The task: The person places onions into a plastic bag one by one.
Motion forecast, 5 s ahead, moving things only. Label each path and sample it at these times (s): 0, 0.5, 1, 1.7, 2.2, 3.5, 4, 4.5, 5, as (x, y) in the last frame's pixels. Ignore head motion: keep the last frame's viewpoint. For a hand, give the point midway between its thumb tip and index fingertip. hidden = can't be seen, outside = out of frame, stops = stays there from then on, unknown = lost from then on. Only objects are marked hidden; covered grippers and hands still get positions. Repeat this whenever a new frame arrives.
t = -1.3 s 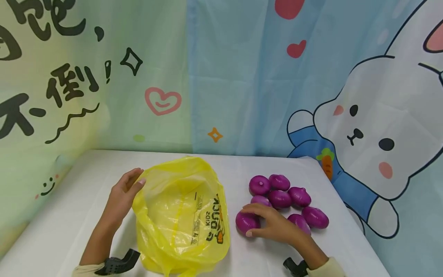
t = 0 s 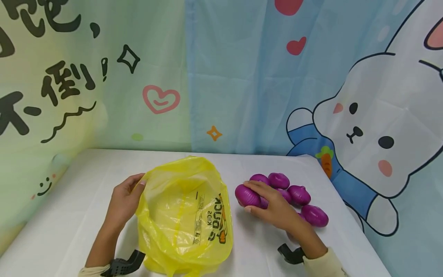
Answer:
purple onion: (248, 196) (234, 180) (200, 170) (182, 171) (180, 198) (179, 211) (182, 214) stops
right hand: (248, 194) (238, 177) (206, 170) (186, 171) (181, 197) (180, 211) (189, 210) (214, 189) (247, 186)

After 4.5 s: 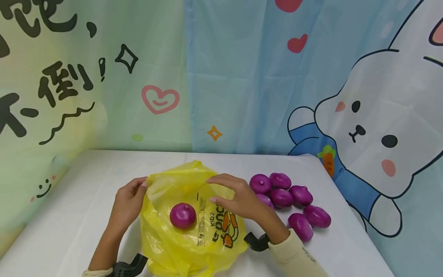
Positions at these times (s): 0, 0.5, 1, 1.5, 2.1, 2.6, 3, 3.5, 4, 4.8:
purple onion: (264, 203) (264, 203) (264, 203) (264, 203) (258, 204) (254, 204) (256, 203) (254, 189) (248, 178) (223, 178)
right hand: (215, 190) (247, 187) (270, 192) (262, 197) (255, 202) (251, 202) (254, 198) (252, 184) (249, 173) (227, 173)

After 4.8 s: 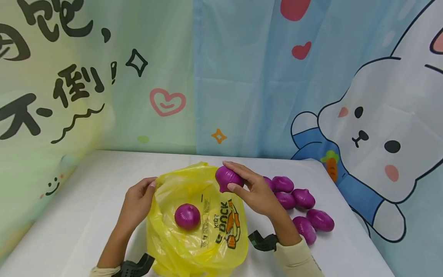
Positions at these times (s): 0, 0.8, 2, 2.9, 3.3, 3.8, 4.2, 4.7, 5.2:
purple onion: (229, 178) (213, 187) (208, 209) (211, 225) (202, 234) stops
right hand: (232, 174) (214, 182) (207, 202) (207, 210) (214, 211) (234, 216) (256, 214) (278, 210) (297, 209)

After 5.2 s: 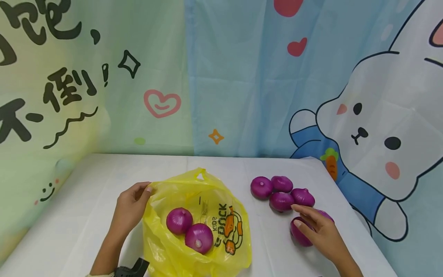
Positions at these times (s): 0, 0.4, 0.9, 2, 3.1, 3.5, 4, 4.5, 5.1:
purple onion: (302, 231) (302, 231) (295, 237) (279, 229) (260, 195) (245, 193) (227, 198) (219, 204) (213, 209)
right hand: (296, 210) (297, 212) (286, 223) (270, 221) (254, 189) (239, 186) (223, 192) (213, 200) (207, 205)

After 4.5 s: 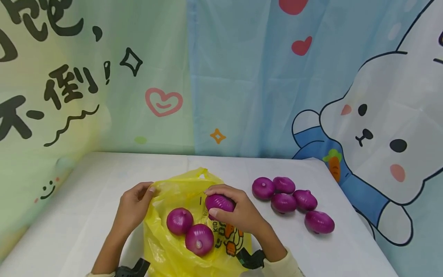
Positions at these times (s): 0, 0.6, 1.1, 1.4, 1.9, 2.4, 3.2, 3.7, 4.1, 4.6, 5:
purple onion: (220, 205) (214, 210) (216, 214) (216, 216) (216, 217) stops
right hand: (215, 200) (208, 205) (209, 208) (209, 209) (210, 212) (210, 211) (235, 188) (245, 179) (254, 174) (263, 173) (263, 174)

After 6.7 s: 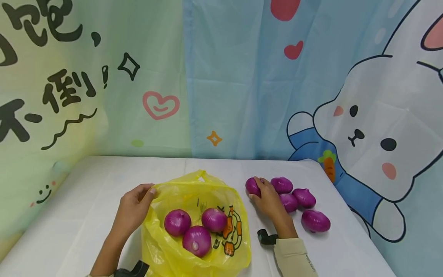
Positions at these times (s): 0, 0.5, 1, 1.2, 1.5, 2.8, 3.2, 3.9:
purple onion: (254, 187) (254, 183) (251, 178) (250, 174) (250, 170) (209, 197) (205, 207) (206, 203)
right hand: (257, 185) (257, 179) (255, 174) (256, 171) (256, 168) (220, 193) (214, 201) (211, 199)

